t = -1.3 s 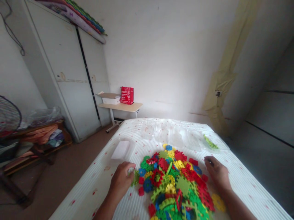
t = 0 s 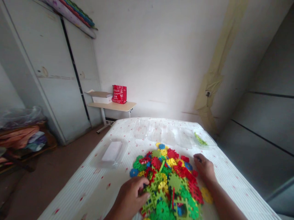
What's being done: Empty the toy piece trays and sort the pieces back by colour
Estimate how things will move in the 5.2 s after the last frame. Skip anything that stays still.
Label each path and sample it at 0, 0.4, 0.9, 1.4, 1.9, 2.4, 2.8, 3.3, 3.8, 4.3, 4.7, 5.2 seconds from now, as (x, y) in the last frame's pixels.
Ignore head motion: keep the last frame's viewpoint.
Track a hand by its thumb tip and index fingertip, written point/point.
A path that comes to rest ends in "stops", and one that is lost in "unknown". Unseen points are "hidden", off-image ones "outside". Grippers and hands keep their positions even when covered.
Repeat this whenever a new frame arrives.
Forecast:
light green square grid piece: (151, 203) (148, 198) (144, 186) (151, 185) (190, 144) (204, 139) (203, 142) stops
left hand: (144, 196)/(149, 188) (145, 195)/(143, 197) (142, 181)/(140, 181) (146, 180)/(142, 171) (145, 181)/(140, 170) (145, 178)/(142, 174) (145, 178)/(143, 174) (142, 176)/(140, 172) (143, 177)/(142, 174) stops
right hand: (195, 158)/(193, 158) (195, 159)/(193, 158) (195, 159)/(192, 158) (158, 184)/(157, 178) (192, 148)/(189, 146) (209, 140)/(204, 139) unknown

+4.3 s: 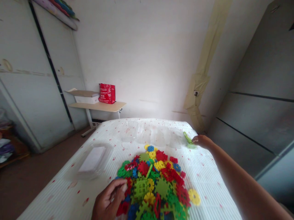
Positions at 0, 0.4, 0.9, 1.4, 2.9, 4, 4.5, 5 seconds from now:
light green square grid piece: (141, 187) (141, 187) (141, 187) (141, 187) (151, 180) (190, 141) (190, 141) hidden
left hand: (126, 187)/(126, 185) (126, 187)/(126, 185) (126, 187)/(126, 184) (126, 189)/(128, 187) (144, 178)/(146, 181) (140, 174)/(137, 170) (134, 171)/(133, 170) (134, 173)/(135, 172)
right hand: (194, 143)/(192, 143) (195, 137)/(193, 136) (195, 141)/(189, 139) (185, 158)/(180, 157) (174, 168)/(171, 168) (192, 143)/(193, 143) (191, 133)/(192, 134) (187, 140)/(187, 143)

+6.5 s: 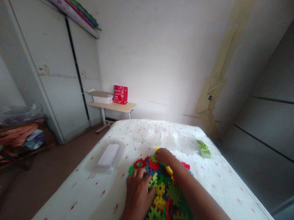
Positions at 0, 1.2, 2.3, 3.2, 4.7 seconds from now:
light green solid toothed piece: (154, 157) (152, 159) (170, 159) (211, 137) hidden
light green flat toothed piece: (153, 180) (155, 180) (155, 180) (154, 177) (174, 189)
left hand: (150, 188)/(153, 180) (149, 186)/(154, 181) (148, 184)/(154, 181) (151, 179)/(152, 179) (172, 193)/(172, 182)
right hand: (159, 157)/(156, 158) (154, 160)/(154, 158) (174, 162)/(172, 156) (214, 140)/(212, 139) (199, 168)/(195, 167)

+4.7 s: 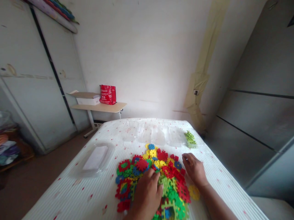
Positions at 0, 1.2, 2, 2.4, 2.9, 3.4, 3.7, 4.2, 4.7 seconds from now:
light green flat toothed piece: (162, 180) (152, 170) (197, 132) hidden hidden hidden hidden hidden hidden
light green solid square piece: (166, 185) (153, 173) (197, 133) hidden hidden hidden hidden hidden hidden
left hand: (160, 184)/(161, 175) (156, 175)/(153, 172) (143, 165)/(140, 165) (142, 167)/(141, 167) (126, 162)/(126, 162) (124, 172)/(131, 168) (119, 167)/(126, 164) (125, 167)/(130, 166) (128, 168)/(132, 167)
right hand: (184, 158)/(182, 158) (159, 187)/(159, 170) (198, 136)/(199, 137) (197, 137)/(197, 136) (180, 149)/(177, 151) (157, 159)/(150, 160) (168, 155)/(164, 158) (168, 174)/(163, 169) (171, 185)/(171, 179)

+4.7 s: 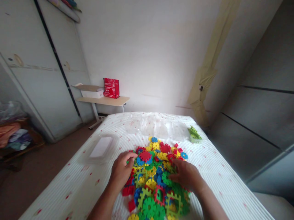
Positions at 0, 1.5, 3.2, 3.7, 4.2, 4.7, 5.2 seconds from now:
light green square frame piece: (174, 204) (174, 204) hidden (198, 130) (195, 133) hidden hidden
light green open toothed piece: (145, 197) (173, 184) hidden (198, 130) (195, 132) hidden hidden
light green square grid piece: (140, 175) (147, 175) (146, 161) (145, 158) (145, 158) (146, 159) (161, 148)
left hand: (132, 158)/(136, 157) (144, 172)/(143, 170) (143, 161)/(138, 162) (141, 160)/(137, 161) (142, 159)/(137, 161) (144, 159)/(139, 161) (147, 159)/(143, 157)
right hand: (173, 176)/(174, 171) (182, 191)/(175, 181) (186, 213)/(186, 212) (200, 130)/(204, 131) (196, 126)/(198, 128) (160, 154)/(160, 154) (169, 146)/(170, 147)

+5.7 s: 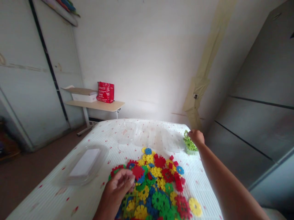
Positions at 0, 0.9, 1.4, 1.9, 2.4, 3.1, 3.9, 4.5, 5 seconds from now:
light green square grid piece: (188, 136) (187, 141) (187, 144) hidden hidden hidden hidden hidden hidden
light green square grid piece: hidden hidden hidden (136, 177) (131, 172) (115, 164) (141, 179) (144, 178) (144, 180)
left hand: (135, 176)/(133, 177) (117, 170)/(117, 170) (125, 186)/(126, 174) (127, 187)/(129, 183) (125, 176)/(125, 174) (111, 168)/(108, 167) (136, 179)/(135, 176) (140, 187)/(139, 180) (142, 185)/(140, 176)
right hand: (189, 135)/(188, 135) (189, 135)/(189, 137) (157, 159)/(153, 159) (155, 169)/(152, 172) (148, 175)/(143, 178) (133, 200)/(131, 202) (150, 178)/(147, 175) (148, 179)/(148, 174) (151, 182)/(151, 176)

